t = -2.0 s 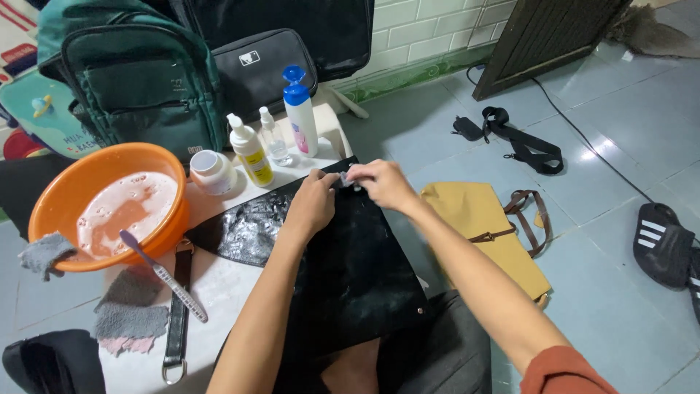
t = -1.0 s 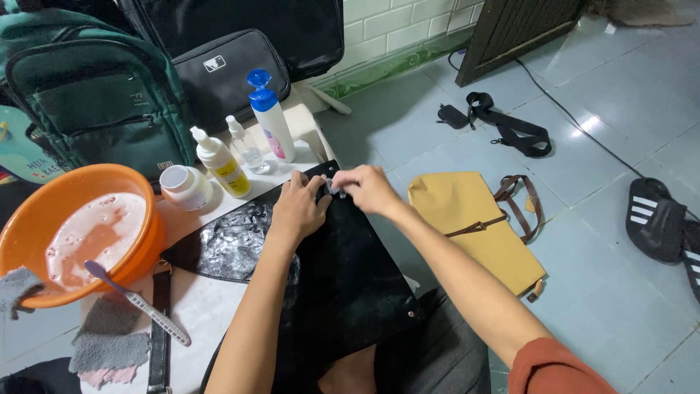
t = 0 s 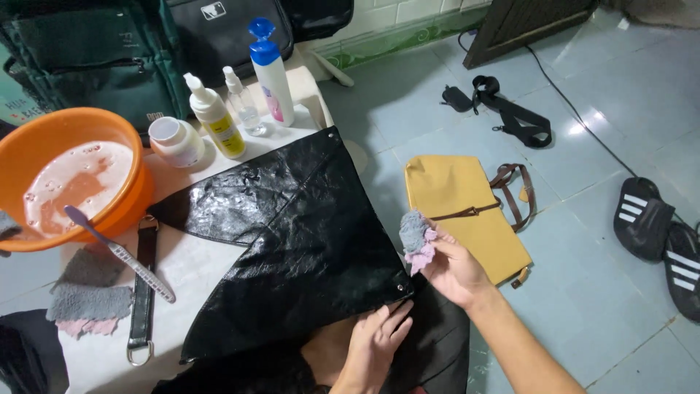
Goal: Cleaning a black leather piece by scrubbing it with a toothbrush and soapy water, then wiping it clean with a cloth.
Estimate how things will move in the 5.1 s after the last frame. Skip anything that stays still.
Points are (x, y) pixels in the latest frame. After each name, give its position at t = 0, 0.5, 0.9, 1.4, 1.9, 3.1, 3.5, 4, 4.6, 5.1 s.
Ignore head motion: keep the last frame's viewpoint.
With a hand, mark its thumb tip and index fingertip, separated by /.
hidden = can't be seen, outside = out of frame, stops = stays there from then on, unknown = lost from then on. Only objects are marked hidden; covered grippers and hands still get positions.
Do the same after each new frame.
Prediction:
grey and pink cloth: (417, 240) (355, 212) (383, 317) (186, 201) (66, 151) (91, 139) (111, 157) (80, 135) (99, 154) (65, 144)
left hand: (384, 314)/(401, 301) (376, 301)/(401, 271) (358, 297)/(386, 271) (184, 261)/(174, 229) (62, 172)/(74, 153) (81, 167)/(96, 152) (83, 158)/(97, 158) (79, 147)/(77, 147) (101, 174)/(92, 147) (20, 136)/(27, 128)
right hand: (429, 242)/(415, 218) (381, 220)/(364, 219) (404, 312)/(390, 318) (186, 166)/(178, 169) (55, 131)/(65, 130) (106, 141)/(111, 139) (115, 156)/(125, 148) (31, 114)/(61, 105) (103, 151)/(84, 152) (78, 96)/(69, 107)

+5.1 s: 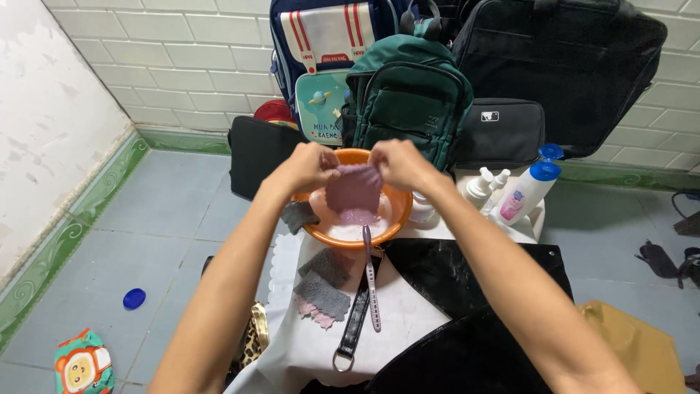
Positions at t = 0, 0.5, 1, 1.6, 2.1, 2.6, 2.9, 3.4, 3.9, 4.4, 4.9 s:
grey and pink cloth: (353, 190) (352, 201) (354, 165) (340, 174) (334, 170) (343, 160) (343, 158) (366, 179) (358, 172) (351, 186) (349, 162)
left hand: (336, 176)/(338, 171) (338, 199)/(343, 195) (339, 142)/(334, 148) (345, 153)/(347, 144) (315, 177)/(320, 159) (343, 161)/(351, 165) (348, 156)/(356, 162) (364, 177)/(363, 188) (358, 182)/(353, 189) (342, 188)/(344, 187) (349, 171)/(339, 178)
right hand: (382, 165)/(370, 168) (362, 205)/(354, 203) (374, 140)/(369, 134) (363, 175)/(359, 144) (350, 168)/(344, 154) (349, 163)/(352, 154) (351, 163)/(346, 156) (365, 165)/(364, 173) (374, 169)/(355, 160) (351, 181)/(354, 182) (354, 169)/(341, 147)

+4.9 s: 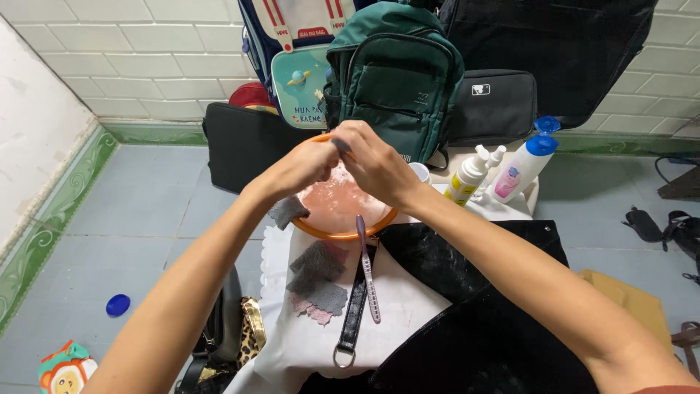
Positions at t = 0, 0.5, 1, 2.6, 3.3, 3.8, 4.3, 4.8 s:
grey and pink cloth: (340, 146) (340, 160) (348, 162) (280, 82) (491, 125) (618, 214) (483, 376) outside
left hand: (341, 155)/(330, 163) (333, 168)/(333, 160) (331, 141)/(335, 143) (299, 112)/(305, 120) (290, 104)/(298, 93) (279, 181)/(284, 144) outside/(481, 393) (469, 392)/outside
right hand: (346, 153)/(331, 129) (348, 158)/(355, 161) (342, 186)/(351, 181) (362, 95)/(356, 83) (522, 115)/(494, 109) (658, 206)/(619, 192) (485, 388)/(476, 344) outside

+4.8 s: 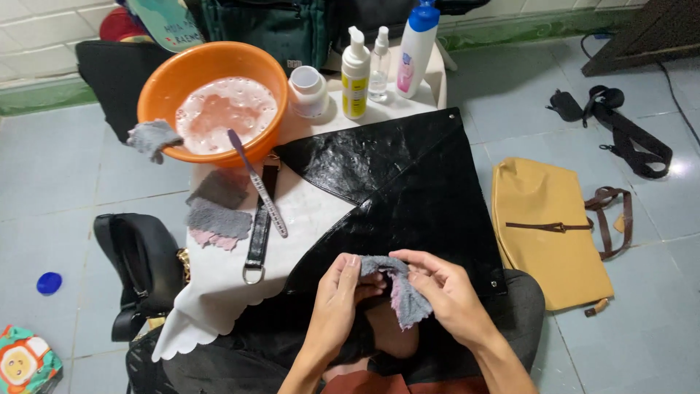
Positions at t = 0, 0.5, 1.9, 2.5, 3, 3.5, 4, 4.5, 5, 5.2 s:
grey and pink cloth: (397, 285) (382, 274) (385, 282) (397, 352) (381, 286) (458, 174) (374, 135) (411, 116) (422, 172) (441, 168)
left hand: (354, 259)/(371, 271) (383, 290)/(381, 255) (341, 290)/(341, 274) (346, 350)/(372, 337) (352, 277)/(363, 265) (336, 229)/(341, 206) (309, 179)/(313, 153) (328, 172)/(314, 154) (361, 176)/(319, 147) (361, 178)/(317, 148)
right hand: (410, 279)/(392, 258) (397, 299)/(388, 294) (424, 286)/(407, 276) (434, 347)/(427, 328) (426, 265)/(386, 264) (459, 200)/(452, 180) (356, 162)/(352, 148) (408, 143)/(400, 127) (440, 204)/(419, 188) (452, 209)/(433, 185)

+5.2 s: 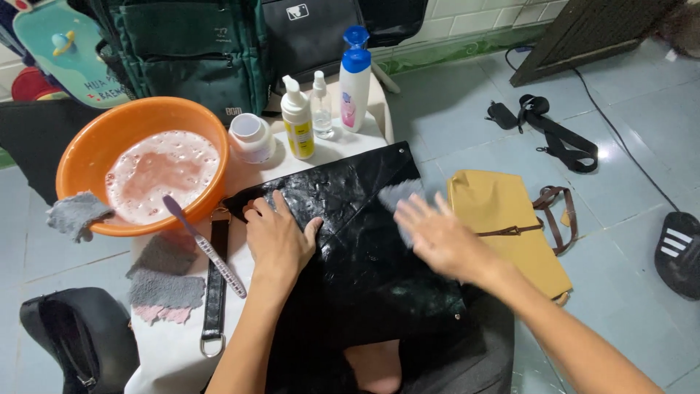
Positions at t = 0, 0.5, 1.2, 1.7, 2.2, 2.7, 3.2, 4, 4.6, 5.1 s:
grey and pink cloth: (401, 201) (407, 177) (362, 188) (393, 210) (356, 256) (366, 268) (343, 283) (304, 306) (374, 311) (479, 297)
left hand: (322, 219)/(273, 194) (322, 218)/(273, 193) (317, 215)/(276, 194) (319, 214)/(278, 193) (314, 212)/(277, 191) (319, 248)/(308, 231) (312, 356)/(311, 306) (295, 348)/(263, 292) (283, 332)/(301, 287) (292, 340)/(306, 294)
right hand: (418, 241)/(396, 219) (418, 207)/(400, 186) (379, 221)/(363, 208) (384, 257)/(386, 224) (360, 344)/(351, 269) (372, 344)/(361, 273) (355, 336)/(341, 289) (327, 380)/(298, 332) (388, 338)/(365, 324) (501, 318)/(481, 302)

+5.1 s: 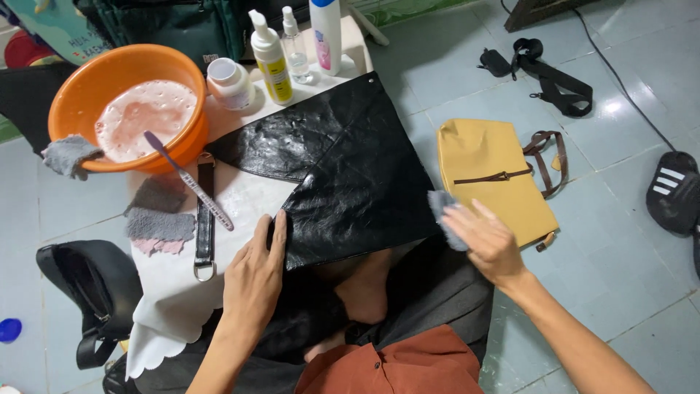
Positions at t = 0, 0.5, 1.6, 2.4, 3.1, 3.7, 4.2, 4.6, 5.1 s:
grey and pink cloth: (446, 213) (473, 239) (281, 129) (238, 137) (273, 144) (294, 112) (294, 127) (299, 130) (297, 143)
left hand: (271, 253)/(279, 210) (319, 294)/(313, 252) (407, 249)/(418, 261) (405, 243)/(414, 254) (240, 160)/(233, 135) (240, 156)/(240, 147) (255, 151)/(248, 132) stops
right hand: (467, 230)/(447, 216) (509, 239)/(476, 223) (283, 154)/(276, 123) (251, 163)/(247, 156) (286, 170)/(274, 155) (307, 135)/(296, 118) (307, 146)/(290, 126) (314, 152)/(297, 132) (321, 163)/(303, 148)

